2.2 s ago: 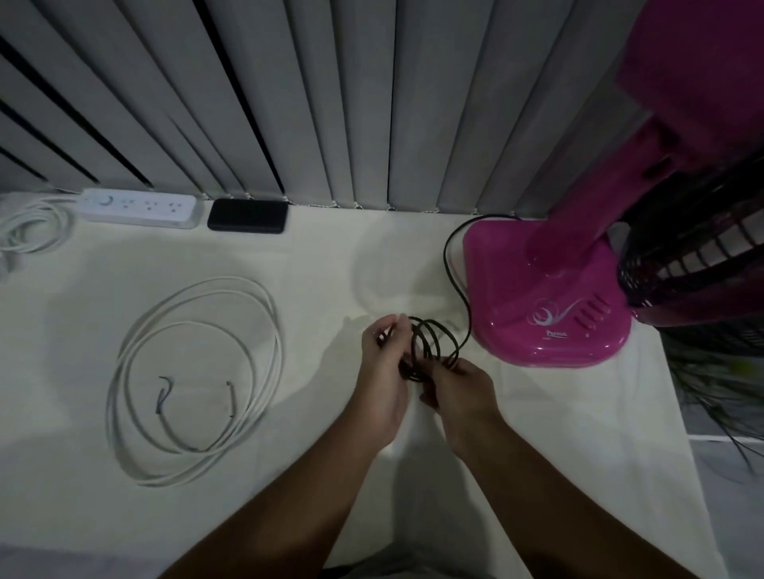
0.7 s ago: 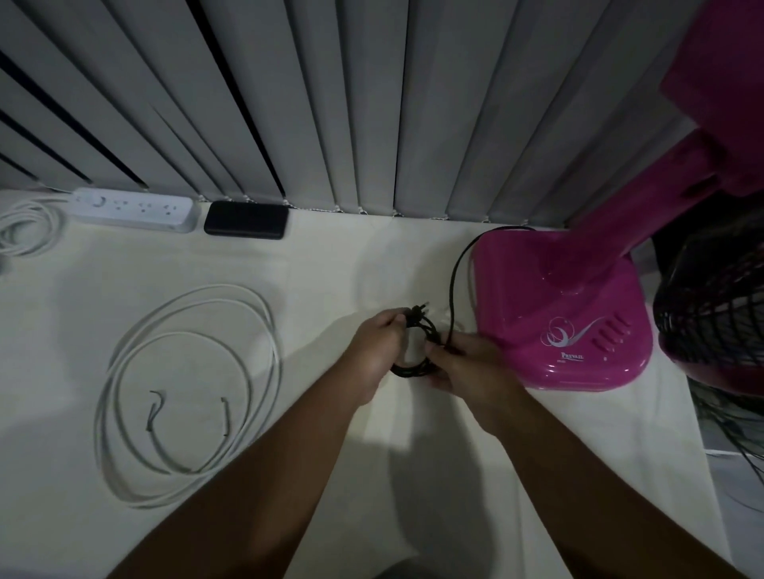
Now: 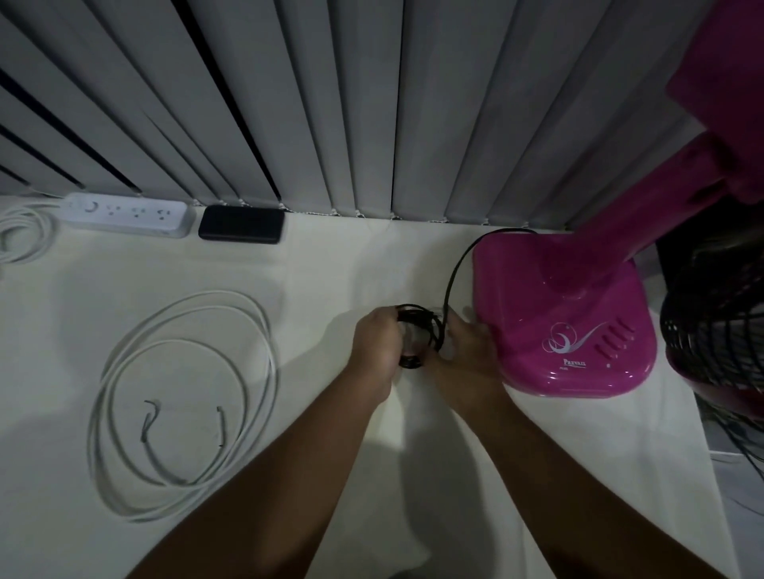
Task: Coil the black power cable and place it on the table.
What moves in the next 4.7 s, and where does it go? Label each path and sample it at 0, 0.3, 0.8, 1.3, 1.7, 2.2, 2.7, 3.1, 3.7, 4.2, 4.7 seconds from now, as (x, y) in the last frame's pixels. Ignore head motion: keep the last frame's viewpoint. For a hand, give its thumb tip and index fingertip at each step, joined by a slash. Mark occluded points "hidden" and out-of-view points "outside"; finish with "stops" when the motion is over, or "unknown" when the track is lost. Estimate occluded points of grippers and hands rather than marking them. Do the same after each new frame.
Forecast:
black fan power cable: (419, 334) (421, 324) (428, 318) (426, 295) (430, 297) (419, 296) (420, 297) (420, 302) (425, 305) (414, 314) (413, 317)
left hand: (394, 320)/(412, 322) (407, 292)/(424, 285) (406, 310)/(427, 317) (403, 272)/(417, 283) (411, 276)/(422, 286) (395, 288)/(413, 286) (400, 287)/(418, 283) (400, 291)/(413, 294) (401, 297)/(406, 284) (403, 319)/(398, 287) (381, 322)/(379, 288)
right hand: (420, 342)/(419, 321) (434, 316)/(421, 307) (434, 318)/(429, 322) (438, 290)/(435, 308) (445, 300)/(435, 299) (436, 303)/(428, 289) (420, 284)/(423, 285) (426, 288)/(432, 287) (424, 301)/(443, 293) (423, 329)/(429, 303) (424, 327)/(428, 285)

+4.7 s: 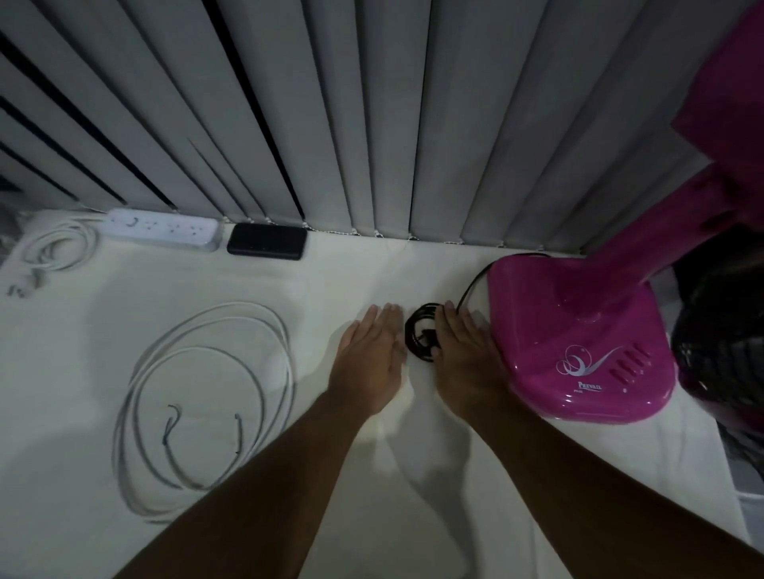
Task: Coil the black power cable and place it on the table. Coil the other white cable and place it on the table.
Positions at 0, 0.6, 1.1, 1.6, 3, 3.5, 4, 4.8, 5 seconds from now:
white cable with stripped ends: (203, 408) (203, 408) (203, 408) (180, 420) (141, 429) (126, 442) (125, 446) (131, 433) (139, 431)
left hand: (396, 337)/(395, 305) (280, 433)/(274, 389) (154, 461)/(154, 434) (122, 425)/(125, 413) (99, 320)/(116, 320) (80, 352)/(99, 323) (77, 348)/(106, 359) (64, 363)/(86, 350) (81, 367)/(87, 362)
right hand: (438, 345)/(442, 303) (327, 437)/(329, 381) (197, 475)/(243, 421) (239, 458)/(281, 410) (141, 374)/(130, 379) (136, 365)/(106, 368) (92, 376)/(94, 359) (166, 374)/(252, 351) (115, 393)/(179, 331)

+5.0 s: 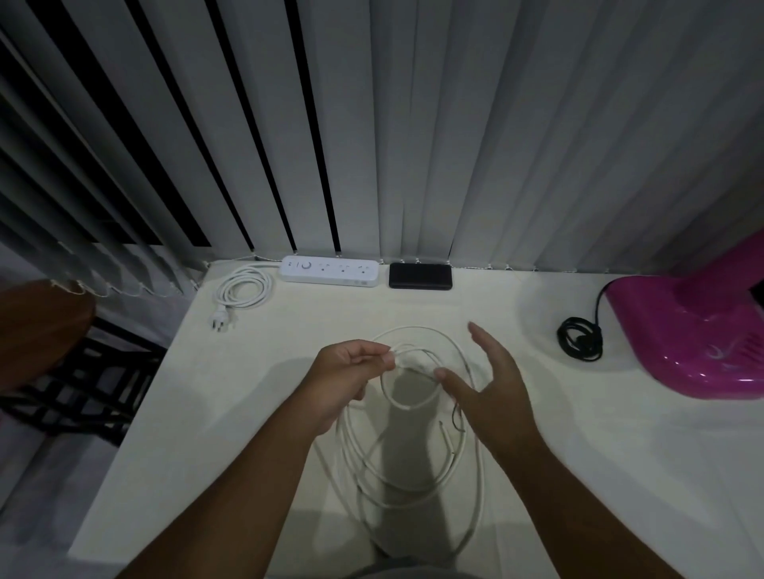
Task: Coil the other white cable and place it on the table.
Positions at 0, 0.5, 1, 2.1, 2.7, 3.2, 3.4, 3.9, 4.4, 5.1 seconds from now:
white cable with stripped ends: (412, 415) (413, 419) (414, 418) (417, 423) (421, 394) (399, 400) (406, 409) (412, 404) (398, 402) (405, 402)
left hand: (391, 356)/(391, 353) (401, 354)/(380, 363) (410, 358)/(416, 372) (404, 362)/(416, 366) (397, 397)/(423, 379) (364, 357)/(376, 339) (373, 355)/(388, 334) (405, 390)/(410, 390) (363, 377)/(367, 349) (386, 405)/(392, 389)
right hand: (436, 369)/(468, 323) (433, 380)/(428, 352) (444, 373)/(427, 365) (438, 344)/(421, 354) (461, 329)/(442, 317) (423, 381)/(412, 363) (411, 345)/(402, 341) (437, 348)/(424, 352) (428, 348)/(442, 303) (429, 382)/(436, 379)

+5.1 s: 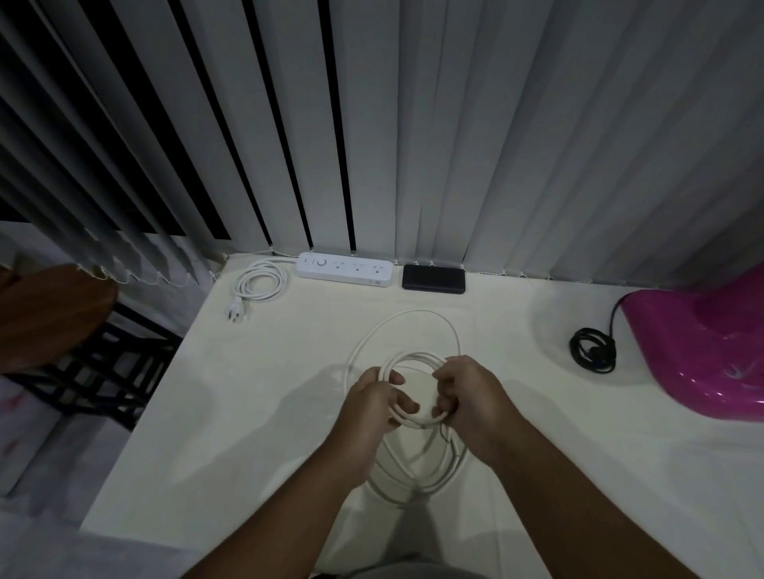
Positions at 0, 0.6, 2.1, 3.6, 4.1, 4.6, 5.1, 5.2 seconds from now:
white cable with stripped ends: (414, 400) (410, 414) (407, 391) (450, 396) (416, 364) (415, 397) (429, 378) (422, 371)
left hand: (395, 402)/(402, 386) (381, 370)/(394, 340) (389, 380)/(395, 375) (408, 318)/(429, 338) (388, 335)/(412, 322) (385, 334)/(409, 313) (415, 374)/(415, 386) (407, 350)/(413, 362)
right hand: (438, 382)/(446, 378) (411, 352)/(400, 343) (434, 370)/(424, 388) (479, 353)/(464, 345) (438, 353)/(424, 334) (410, 331)/(411, 336) (440, 316)/(434, 323) (446, 318)/(437, 324)

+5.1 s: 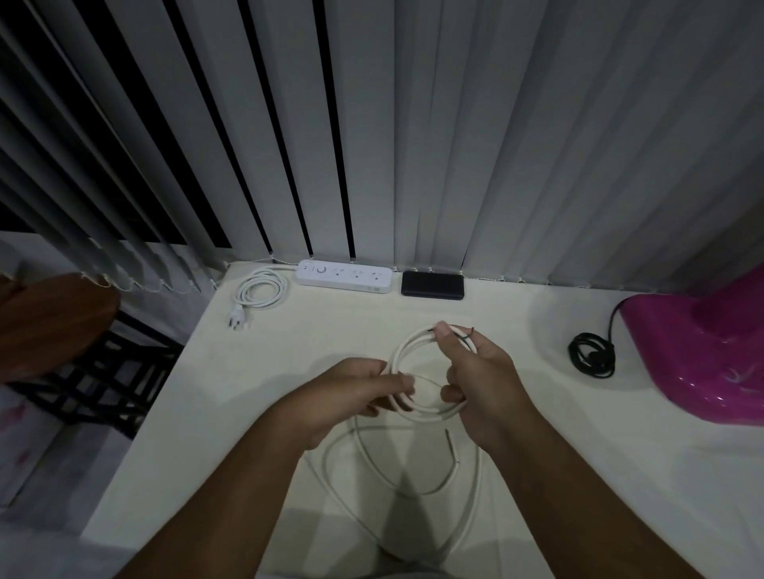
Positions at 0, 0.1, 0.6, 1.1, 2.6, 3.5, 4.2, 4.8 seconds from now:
white cable with stripped ends: (426, 384) (419, 377) (413, 393) (426, 351) (433, 346) (407, 383) (408, 384) (417, 408)
left hand: (412, 381)/(413, 393) (404, 356)/(410, 368) (378, 353)/(402, 337) (393, 352)/(406, 350) (367, 370)/(408, 365) (375, 366)/(383, 360) (385, 380)/(396, 364) (393, 373)/(400, 340)
right hand: (437, 323)/(431, 329) (443, 324)/(434, 330) (419, 358)/(412, 330) (447, 360)/(444, 334) (463, 321)/(442, 320) (423, 370)/(416, 354) (442, 345)/(421, 356) (429, 371)/(423, 372)

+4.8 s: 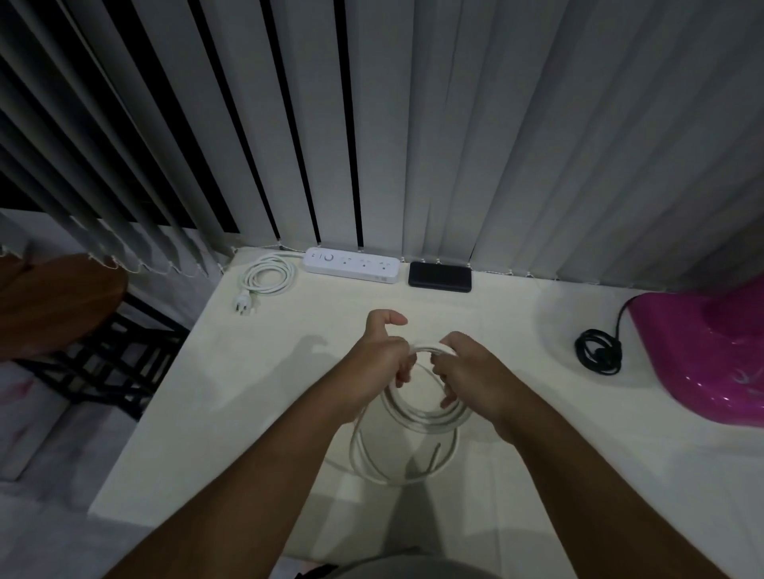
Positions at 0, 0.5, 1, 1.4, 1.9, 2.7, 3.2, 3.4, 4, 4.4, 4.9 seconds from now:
white cable with stripped ends: (424, 396) (412, 381) (419, 391) (422, 378) (409, 399) (411, 382) (420, 402) (422, 401) (421, 417) (428, 377) (430, 361)
left hand: (401, 361)/(408, 329) (386, 367)/(397, 366) (403, 365)/(405, 336) (375, 370)/(409, 358) (382, 377)/(392, 358) (394, 388)/(389, 388) (413, 374)/(412, 347) (407, 383)/(406, 364) (408, 400)/(410, 399) (409, 359)/(418, 339) (414, 349)/(418, 357)
right hand: (436, 361)/(431, 361) (420, 389)/(415, 388) (442, 365)/(433, 364) (447, 368)/(446, 367) (422, 381)/(417, 364) (432, 374)/(424, 390) (424, 376)/(421, 377) (435, 376)/(436, 383) (447, 411)/(461, 367) (445, 383)/(428, 365) (448, 369)/(439, 351)

